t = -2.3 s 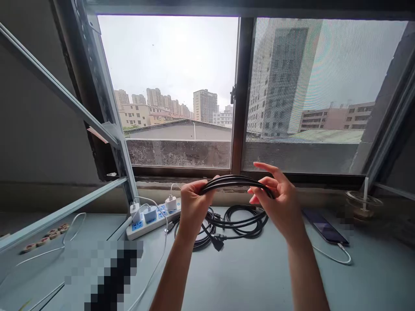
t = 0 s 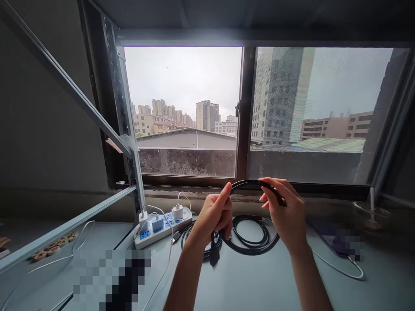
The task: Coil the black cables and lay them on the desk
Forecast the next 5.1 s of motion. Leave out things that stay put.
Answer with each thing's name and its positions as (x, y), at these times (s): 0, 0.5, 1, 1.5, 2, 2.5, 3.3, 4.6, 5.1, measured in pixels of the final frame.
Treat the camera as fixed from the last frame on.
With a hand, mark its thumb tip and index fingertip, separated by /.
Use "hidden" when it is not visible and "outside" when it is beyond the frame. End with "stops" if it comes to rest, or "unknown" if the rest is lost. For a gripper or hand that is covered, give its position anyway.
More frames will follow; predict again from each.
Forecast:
black HDMI cable: (252, 217) (230, 206) (230, 210) (245, 208) (258, 222) (255, 224) (252, 228) (254, 231) (257, 231)
left hand: (232, 184)/(219, 213) (222, 194)/(201, 213) (211, 187)/(196, 211) (223, 178)/(213, 203) (251, 210)/(241, 215) (245, 225)/(239, 212) (272, 251)/(265, 243) (254, 252)/(259, 246) (251, 219)/(247, 217)
right hand: (263, 188)/(258, 183) (252, 195)/(251, 175) (250, 202)/(254, 208) (271, 189)/(245, 190) (256, 198)/(255, 195) (260, 208)/(261, 207) (258, 213)/(259, 212) (260, 215)/(262, 215) (265, 208)/(265, 208)

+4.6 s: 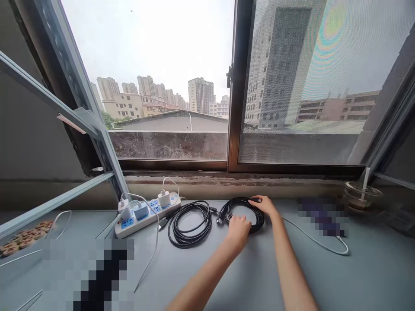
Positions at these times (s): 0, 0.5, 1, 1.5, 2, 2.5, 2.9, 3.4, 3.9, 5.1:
black HDMI cable: (190, 224) (190, 224) (189, 225) (189, 225) (186, 209) (171, 196) (155, 185) (210, 203) (229, 210) (239, 214)
left hand: (242, 236)/(247, 230) (240, 205)/(236, 203) (214, 213)/(209, 214) (212, 210)/(208, 210) (172, 161)/(175, 171) (110, 169)/(142, 178) outside/(67, 220) (124, 167)/(149, 187) (191, 180)/(184, 218) (230, 192)/(233, 205)
right hand: (250, 199)/(251, 199) (255, 192)/(255, 192) (253, 169)/(248, 173) (239, 171)/(235, 174) (238, 176)/(235, 184) (214, 231)/(226, 231) (249, 178)/(226, 167) (348, 198)/(308, 165) (288, 185)/(266, 165) (253, 203)/(248, 174)

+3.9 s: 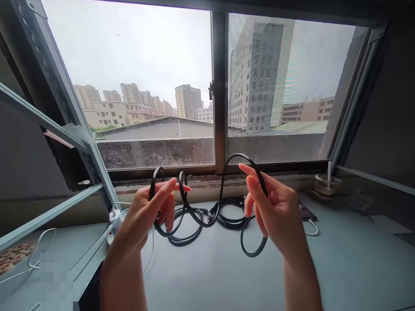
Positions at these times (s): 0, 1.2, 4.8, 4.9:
black HDMI cable: (211, 203) (219, 207) (236, 183) (226, 183)
left hand: (180, 182)/(175, 214) (210, 189)/(215, 201) (223, 189)/(211, 172) (209, 181)/(183, 166)
right hand: (246, 179)/(238, 167) (230, 197)/(228, 175) (251, 185)/(254, 166) (242, 177)/(241, 163)

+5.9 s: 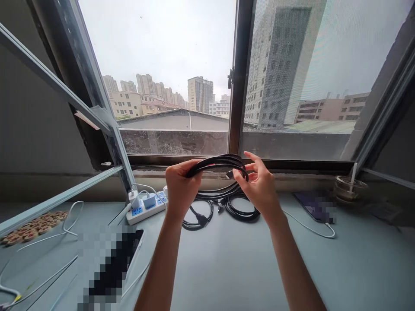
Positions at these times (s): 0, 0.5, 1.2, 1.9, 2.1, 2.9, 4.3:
black HDMI cable: (217, 176) (221, 171) (226, 174) (234, 185) (234, 187) (237, 187) (247, 199)
left hand: (205, 167)/(210, 168) (199, 167)/(198, 175) (211, 161)/(212, 163) (231, 170)/(228, 172) (238, 174)/(231, 177) (230, 161)/(226, 181) unknown
right hand: (234, 173)/(243, 154) (235, 176)/(235, 162) (232, 179)/(238, 199) (241, 164)/(238, 164) (239, 166)/(243, 173) (239, 167)/(233, 161) (249, 184)/(250, 182)

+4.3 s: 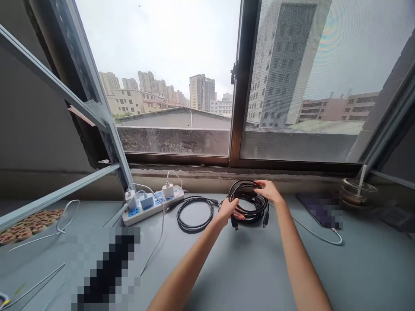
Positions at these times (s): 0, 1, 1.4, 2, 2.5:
right hand: (251, 185)/(252, 183) (250, 192)/(251, 191) (250, 190)/(251, 189) (250, 192)/(250, 192) (246, 191)/(246, 190)

